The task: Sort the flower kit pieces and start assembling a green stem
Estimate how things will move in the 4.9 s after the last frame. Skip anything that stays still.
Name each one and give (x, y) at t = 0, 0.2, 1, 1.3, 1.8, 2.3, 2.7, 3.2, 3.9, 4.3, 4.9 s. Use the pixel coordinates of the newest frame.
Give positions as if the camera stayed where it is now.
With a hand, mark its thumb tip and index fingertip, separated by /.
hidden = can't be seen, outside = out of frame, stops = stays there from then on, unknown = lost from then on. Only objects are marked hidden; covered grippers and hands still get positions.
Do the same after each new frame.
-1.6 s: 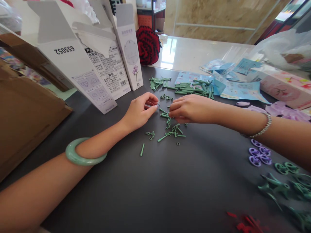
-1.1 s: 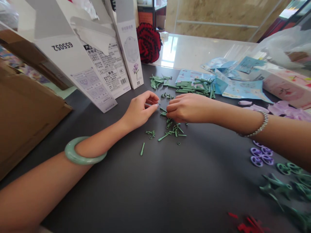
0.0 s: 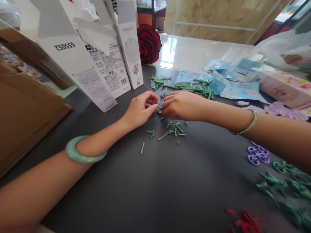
bunch of thin green stems: (161, 110) (161, 110) (160, 110) (160, 110) (163, 108) (169, 105) (182, 105) (219, 130) (216, 129) stops
right hand: (167, 115)/(171, 118) (165, 113)/(170, 117) (166, 115)/(169, 119) (165, 112)/(169, 119) (166, 112)/(168, 115) (171, 107)/(175, 111) (184, 105)/(186, 110) (219, 130)/(220, 136) (220, 128)/(214, 131) (220, 127)/(213, 131) (194, 110)/(191, 112)

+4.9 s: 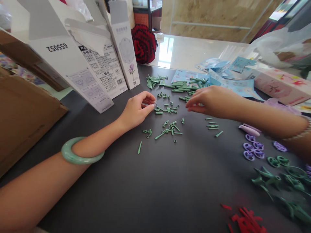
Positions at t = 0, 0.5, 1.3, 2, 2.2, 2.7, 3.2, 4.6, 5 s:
right hand: (190, 109)/(187, 111) (176, 106)/(175, 110) (173, 110)/(174, 114) (173, 111)/(177, 116) (172, 112)/(173, 113) (169, 108)/(172, 114) (172, 111)/(175, 115) (173, 112)/(171, 115) (173, 111)/(171, 114)

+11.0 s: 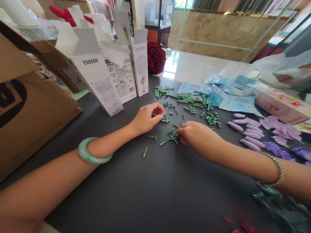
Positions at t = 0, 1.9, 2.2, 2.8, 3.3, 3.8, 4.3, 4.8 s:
thin grey-lilac rod: (158, 115) (157, 113) (157, 112) (157, 112) (157, 113) (158, 113) (157, 113) (153, 108)
tapered green stem piece: (232, 154) (232, 154) (232, 154) (232, 154) (232, 155) (219, 146) (215, 141) (217, 142)
small bunch of green stems: hidden (221, 146) (221, 147) (221, 145) (218, 140) stops
left hand: (162, 116)/(163, 115) (161, 114)/(162, 113) (161, 114)/(162, 113) (160, 114)/(162, 113) (161, 115)/(162, 113) (161, 114)/(162, 113) (160, 114)/(161, 113) (157, 109)/(157, 106)
right hand: (183, 137)/(183, 142) (223, 145)/(220, 150) (222, 146)/(220, 150) (222, 144)/(220, 145) (235, 155)/(237, 160) (223, 146)/(228, 150) (217, 141)/(222, 145) (173, 117)/(169, 121)

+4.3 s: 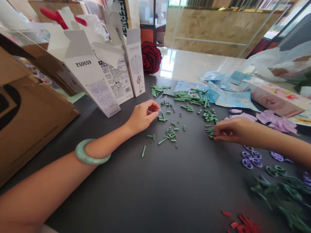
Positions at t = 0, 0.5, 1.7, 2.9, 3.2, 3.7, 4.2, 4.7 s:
thin grey-lilac rod: (154, 112) (150, 107) (151, 109) stops
tapered green stem piece: (143, 151) (143, 151) (143, 151) (212, 145) (214, 142) hidden hidden hidden
left hand: (157, 113)/(158, 112) (154, 108)/(154, 105) (154, 110)/(153, 106) (157, 110)/(155, 107) stops
right hand: (214, 138)/(220, 141) (170, 115)/(166, 120) (159, 141)/(162, 146) (222, 145)/(221, 153) (221, 144)/(220, 147) (215, 142)/(213, 143) (212, 135)/(210, 137) (181, 139)/(178, 142)

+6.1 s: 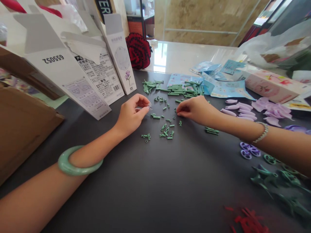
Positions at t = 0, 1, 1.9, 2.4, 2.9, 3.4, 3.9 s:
right hand: (180, 114)/(177, 116) (175, 113)/(173, 113) (163, 128)/(166, 134) (169, 125)/(168, 129) (169, 132)/(165, 137) (171, 118)/(169, 122) (179, 108)/(176, 112)

